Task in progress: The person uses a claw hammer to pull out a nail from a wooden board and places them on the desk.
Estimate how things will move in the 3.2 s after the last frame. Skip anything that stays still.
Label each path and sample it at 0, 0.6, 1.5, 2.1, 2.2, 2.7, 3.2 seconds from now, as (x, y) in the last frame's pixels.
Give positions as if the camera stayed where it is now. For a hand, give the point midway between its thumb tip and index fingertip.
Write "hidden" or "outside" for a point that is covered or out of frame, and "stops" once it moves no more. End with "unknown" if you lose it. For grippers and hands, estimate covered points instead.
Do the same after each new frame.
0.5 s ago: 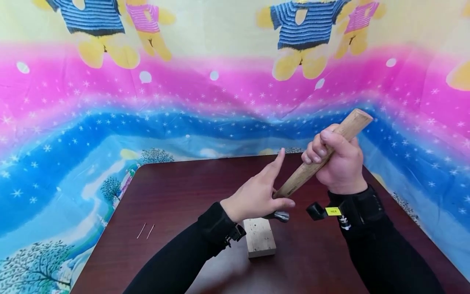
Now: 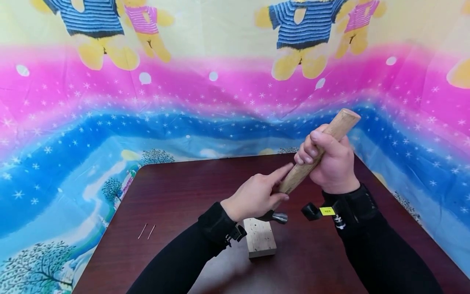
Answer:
claw hammer with wooden handle: (303, 170) (282, 167) (214, 190) (202, 212) (201, 217) (202, 223) (202, 228)
left hand: (292, 181) (278, 183) (217, 195) (204, 213) (204, 217) (205, 230) (203, 234)
right hand: (317, 143) (295, 122) (332, 103) (327, 110) (326, 110) (325, 113) (325, 121)

